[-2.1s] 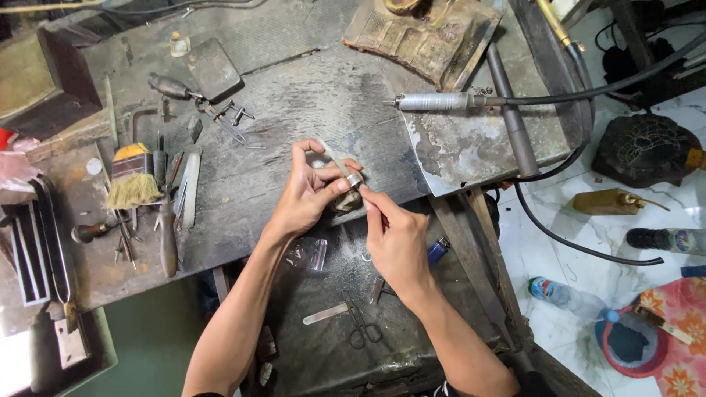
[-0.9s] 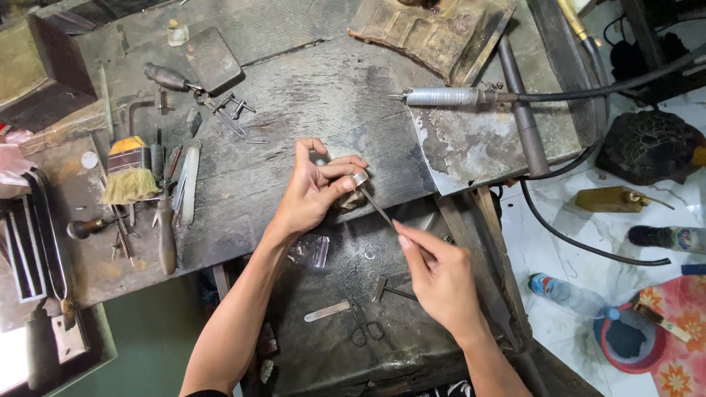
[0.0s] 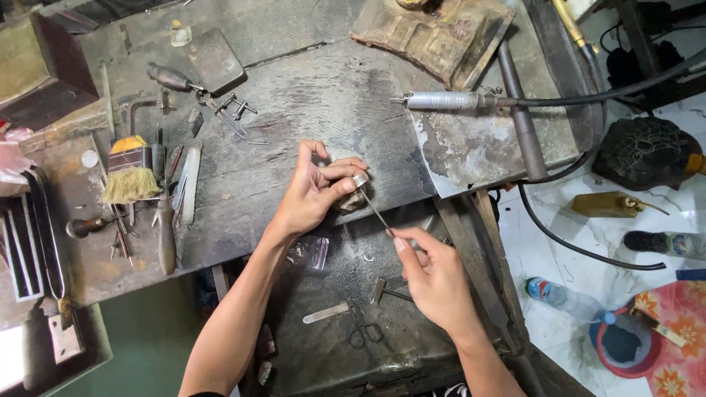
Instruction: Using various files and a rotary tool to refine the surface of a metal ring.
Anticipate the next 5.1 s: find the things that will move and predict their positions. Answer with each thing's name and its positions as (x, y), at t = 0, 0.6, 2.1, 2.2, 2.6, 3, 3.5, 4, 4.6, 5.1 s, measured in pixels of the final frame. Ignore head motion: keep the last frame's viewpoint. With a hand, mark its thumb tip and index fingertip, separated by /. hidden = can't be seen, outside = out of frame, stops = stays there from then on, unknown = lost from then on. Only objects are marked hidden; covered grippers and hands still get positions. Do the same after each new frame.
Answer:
thin needle file with red handle: (385, 225) (366, 192) (360, 181) (361, 190) (353, 174) (353, 175) (374, 206) (383, 219) (354, 178) (353, 177)
right hand: (401, 243)/(385, 230) (384, 223)/(371, 213) (379, 206)/(367, 197) (386, 221)/(372, 212) (375, 204)/(365, 192) (390, 210)/(369, 187) (393, 238)/(385, 214) (396, 249)/(391, 226) (377, 210)/(362, 194) (376, 206)/(363, 192)

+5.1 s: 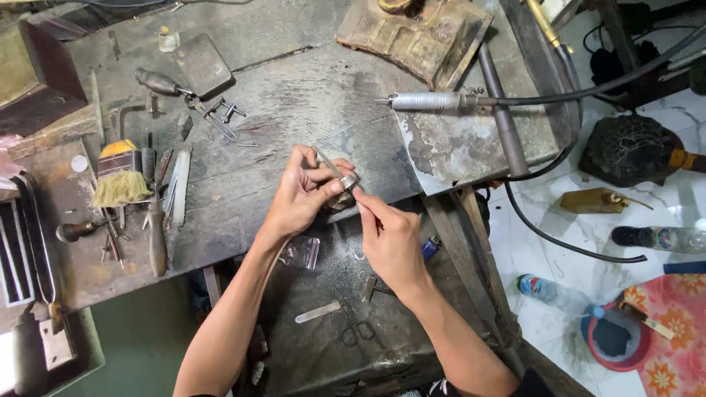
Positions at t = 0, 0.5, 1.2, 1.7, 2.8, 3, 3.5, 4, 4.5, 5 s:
thin needle file with red handle: (343, 179) (345, 184) (365, 202) (352, 188) (368, 217) (348, 184) (346, 175) (364, 209) (360, 207) (348, 181)
right hand: (365, 207)/(352, 193) (366, 213)/(352, 201) (385, 223)/(371, 214) (372, 211)/(360, 201) (379, 243)/(375, 221) (367, 210)/(358, 198) (363, 212)/(358, 191) (374, 242)/(369, 217) (372, 231)/(360, 218) (369, 211)/(355, 196)

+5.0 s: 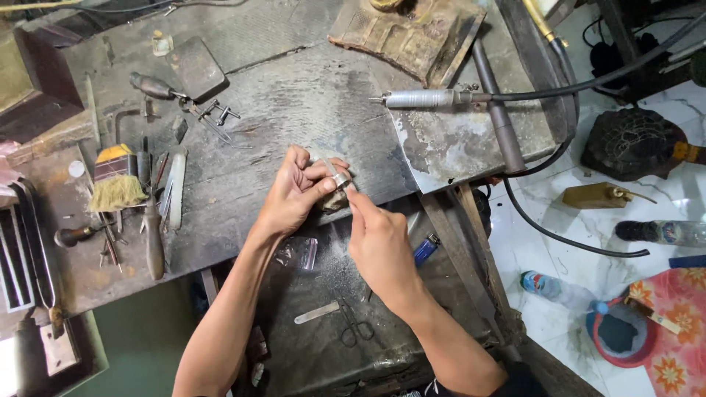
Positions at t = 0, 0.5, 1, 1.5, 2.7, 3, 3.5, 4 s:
silver metal ring: (340, 179) (340, 180) (341, 181) (340, 180) (339, 177) (327, 169) (315, 166) (320, 172)
thin needle file with red handle: (339, 179) (337, 182) (356, 210) (359, 217) (348, 200) (394, 194) (374, 163) (374, 165)
left hand: (334, 185)/(305, 168) (333, 187)/(306, 171) (334, 184)/(306, 169) (334, 183)/(305, 170) (333, 181)/(304, 171) (319, 169)/(307, 162) (309, 170)/(318, 167) (322, 183)/(325, 177)
right hand: (360, 208)/(346, 194) (356, 215)/(348, 194) (379, 236)/(362, 219) (382, 244)/(369, 230) (368, 220)/(358, 206) (417, 222)/(410, 199) (403, 192)/(401, 186) (434, 217)/(438, 207)

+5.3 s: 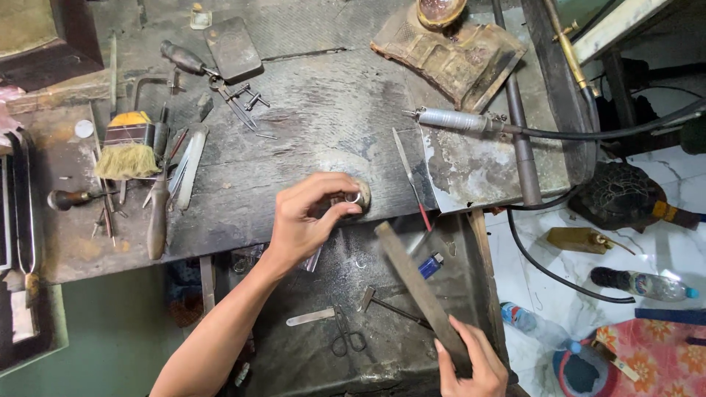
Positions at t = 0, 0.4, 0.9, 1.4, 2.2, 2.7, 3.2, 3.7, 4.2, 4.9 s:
large flat metal file: (421, 292) (414, 269) (409, 261) (388, 259) (369, 192) (390, 210) (379, 232) (358, 162) (383, 252) (388, 247)
left hand: (359, 210)/(358, 190) (368, 207)/(358, 196) (358, 208)/(359, 199) stops
right hand: (441, 350)/(449, 325) (427, 328)/(440, 299) (417, 333)/(421, 299) (406, 334)/(402, 305) (386, 261)/(384, 236) (401, 284)/(402, 256) (395, 300)/(395, 271) (376, 229)/(369, 212) (396, 319)/(397, 292) (403, 320)/(405, 290)

